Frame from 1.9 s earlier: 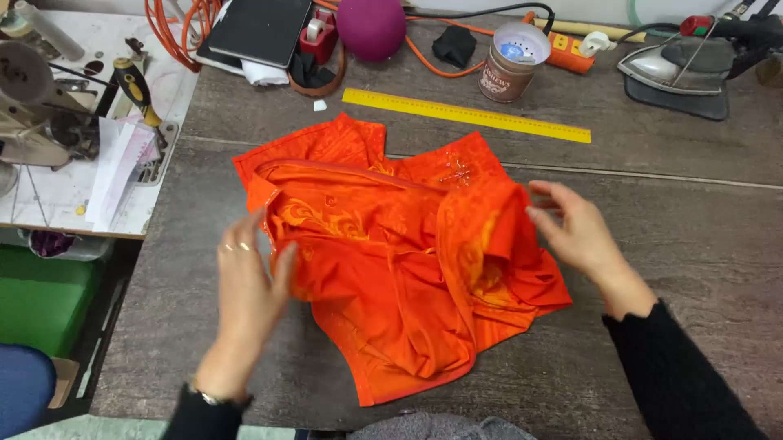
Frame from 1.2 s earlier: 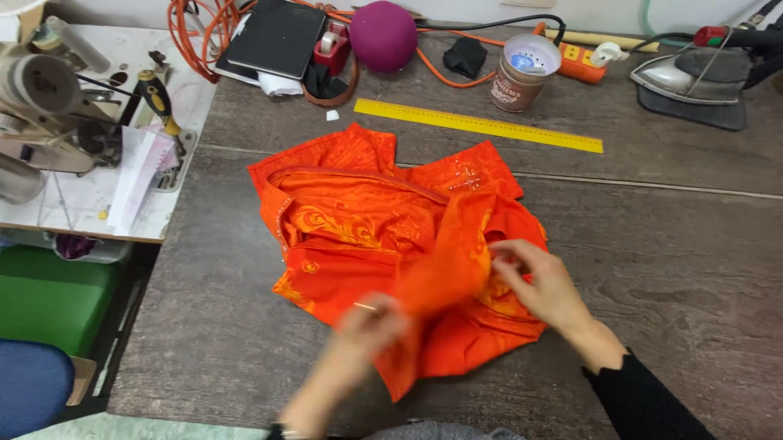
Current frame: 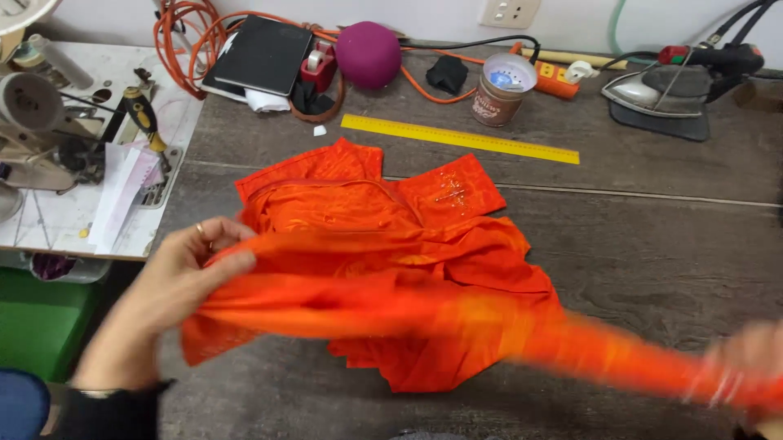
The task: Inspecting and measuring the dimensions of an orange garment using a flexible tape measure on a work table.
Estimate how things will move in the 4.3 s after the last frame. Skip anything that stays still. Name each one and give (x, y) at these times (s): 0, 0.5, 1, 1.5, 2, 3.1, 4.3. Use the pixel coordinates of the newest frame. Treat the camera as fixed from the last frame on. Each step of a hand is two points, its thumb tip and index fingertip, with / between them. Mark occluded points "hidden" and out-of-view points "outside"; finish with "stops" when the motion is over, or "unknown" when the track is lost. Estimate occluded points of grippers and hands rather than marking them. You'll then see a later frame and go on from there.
orange patterned garment: (404, 275) (392, 279) (387, 284) (396, 292) (386, 285) (377, 278) (376, 277)
left hand: (252, 257)/(255, 249) (292, 253)/(234, 250) (282, 242)/(255, 249) (359, 265)/(359, 233) (254, 261)/(259, 248) (467, 331)/(448, 324) (447, 340)/(441, 339)
right hand: (648, 307)/(644, 316) (495, 231)/(490, 211) (601, 346)/(581, 341) (531, 352)/(530, 353) (529, 336)/(528, 330) (472, 328)/(470, 330) (468, 342)/(468, 342)

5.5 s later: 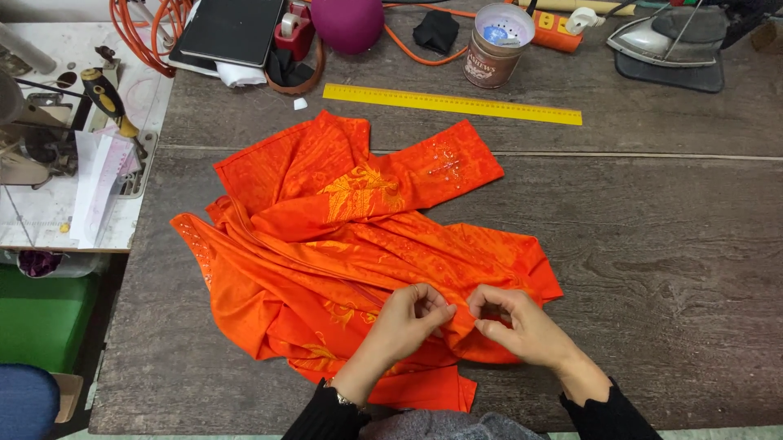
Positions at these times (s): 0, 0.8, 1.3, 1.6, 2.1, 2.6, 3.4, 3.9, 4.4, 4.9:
orange patterned garment: (367, 259) (366, 258) (367, 259) (366, 259) (368, 260) (368, 263) (413, 276) (405, 271) (412, 269) (400, 272)
left hand: (456, 308)/(445, 313) (440, 323)/(443, 324) (458, 326)/(453, 324) (451, 318)/(454, 317) (452, 306)/(442, 314) (432, 294)/(418, 303) (220, 279)/(213, 292) (268, 314)/(257, 321) (228, 265)/(233, 258) (153, 256)/(154, 254)
right hand: (479, 324)/(479, 326) (483, 329)/(478, 328) (485, 324)/(483, 325) (485, 322)/(483, 323) (458, 313)/(484, 327) (481, 304)/(494, 318) (656, 264)/(654, 277) (565, 274)/(559, 264) (422, 404)/(424, 370) (444, 376)/(451, 358)

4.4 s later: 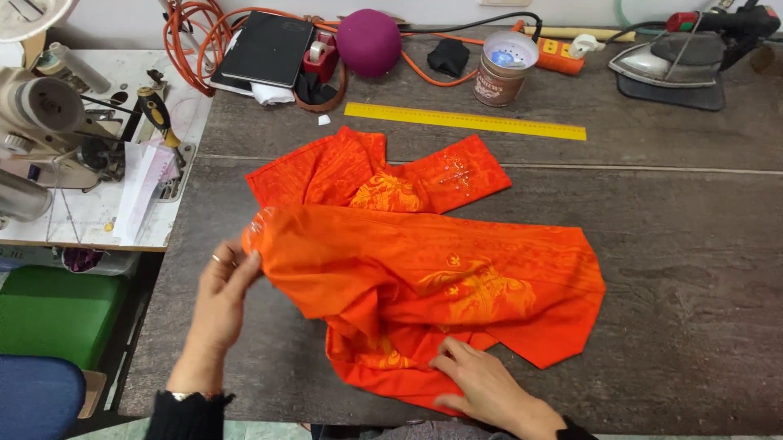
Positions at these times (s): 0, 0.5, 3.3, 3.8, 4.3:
orange patterned garment: (422, 269) (410, 270) (358, 254) (363, 239) (431, 234)
left hand: (256, 257)/(260, 252) (194, 245)/(195, 243) unknown
right hand: (430, 400)/(433, 369) (451, 372)/(458, 356) (465, 304)/(473, 244) (563, 245)/(546, 226) (709, 240)/(696, 183)

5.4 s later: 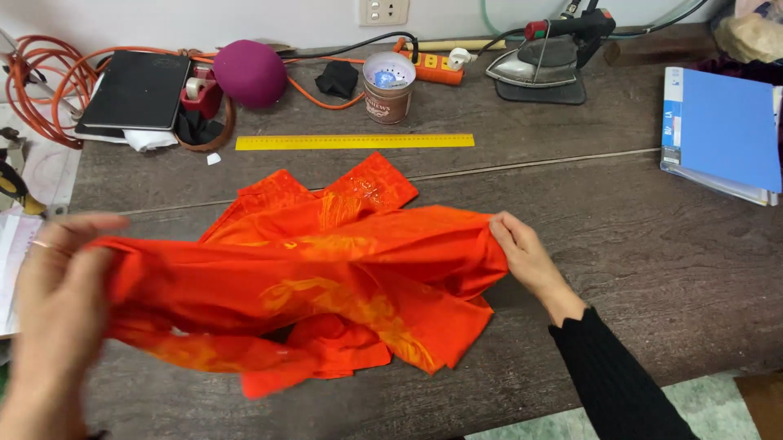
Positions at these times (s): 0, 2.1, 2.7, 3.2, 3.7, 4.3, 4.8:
orange patterned garment: (330, 281) (258, 282) (247, 247) (296, 202) (308, 262) (323, 259) (352, 257)
right hand: (492, 222)/(492, 241) (427, 303)/(423, 278) (576, 163)/(550, 133) (616, 208)/(610, 191) (478, 319)/(461, 310) (454, 323)/(451, 317) (501, 329)/(488, 316)

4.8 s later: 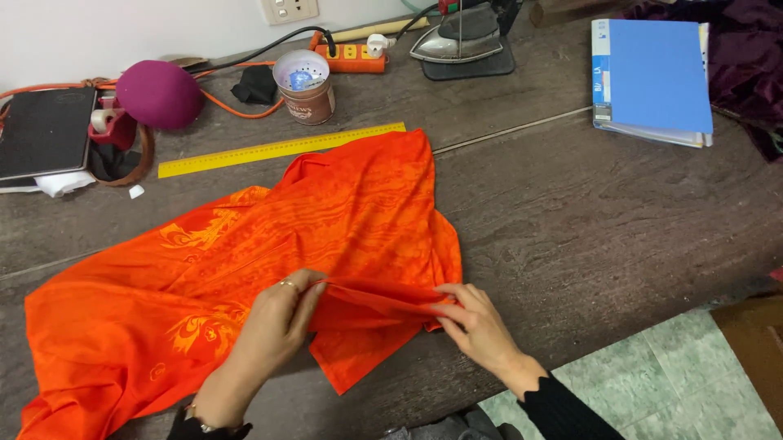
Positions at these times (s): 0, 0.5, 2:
left hand: (324, 288)/(329, 292) (331, 289)/(329, 291) (242, 241)/(247, 260)
right hand: (440, 316)/(426, 306) (395, 330)/(391, 325) (404, 328)/(421, 292)

